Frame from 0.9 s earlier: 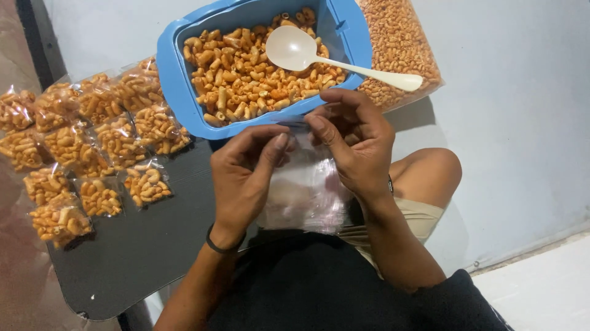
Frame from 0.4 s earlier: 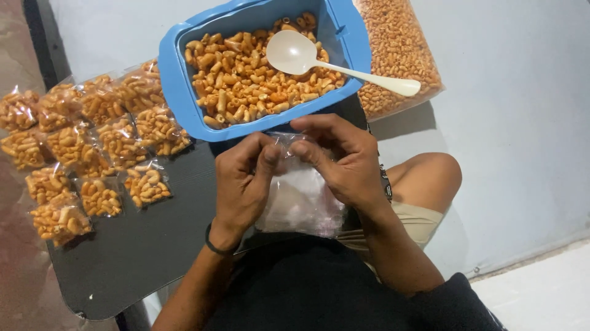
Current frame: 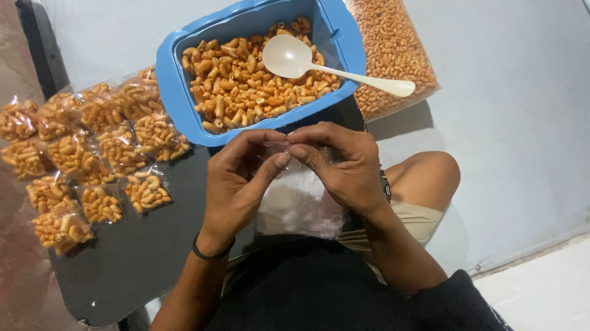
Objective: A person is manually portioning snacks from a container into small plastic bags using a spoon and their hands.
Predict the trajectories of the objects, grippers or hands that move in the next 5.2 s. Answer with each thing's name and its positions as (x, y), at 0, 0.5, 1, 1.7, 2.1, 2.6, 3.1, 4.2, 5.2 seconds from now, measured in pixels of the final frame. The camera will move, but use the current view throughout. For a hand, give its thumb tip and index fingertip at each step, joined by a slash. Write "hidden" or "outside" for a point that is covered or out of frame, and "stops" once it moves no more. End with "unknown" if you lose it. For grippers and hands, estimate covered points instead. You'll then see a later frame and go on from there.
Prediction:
small clear plastic bag: (285, 158) (283, 158) (290, 157) (289, 152) (286, 153) (286, 156) (283, 151) (207, 126) (163, 43)
white plastic spoon: (323, 69) (323, 69) (323, 69) (323, 69) (323, 69) (323, 69) (323, 69) (323, 69) (370, 25)
left hand: (289, 157)/(285, 138) (276, 151)/(276, 132) (294, 165)/(290, 143) (288, 163)/(276, 142) (281, 155)/(270, 145) (294, 172)/(275, 136) (265, 149)/(266, 136) (163, 117)/(172, 112) (81, 10)/(81, 2)
right hand: (290, 151)/(287, 144) (293, 149)/(284, 142) (300, 144)/(294, 138) (302, 147)/(305, 140) (302, 143)/(303, 132) (300, 146)/(299, 137) (301, 140)/(297, 134) (362, 128)/(381, 112) (391, 62)/(393, 42)

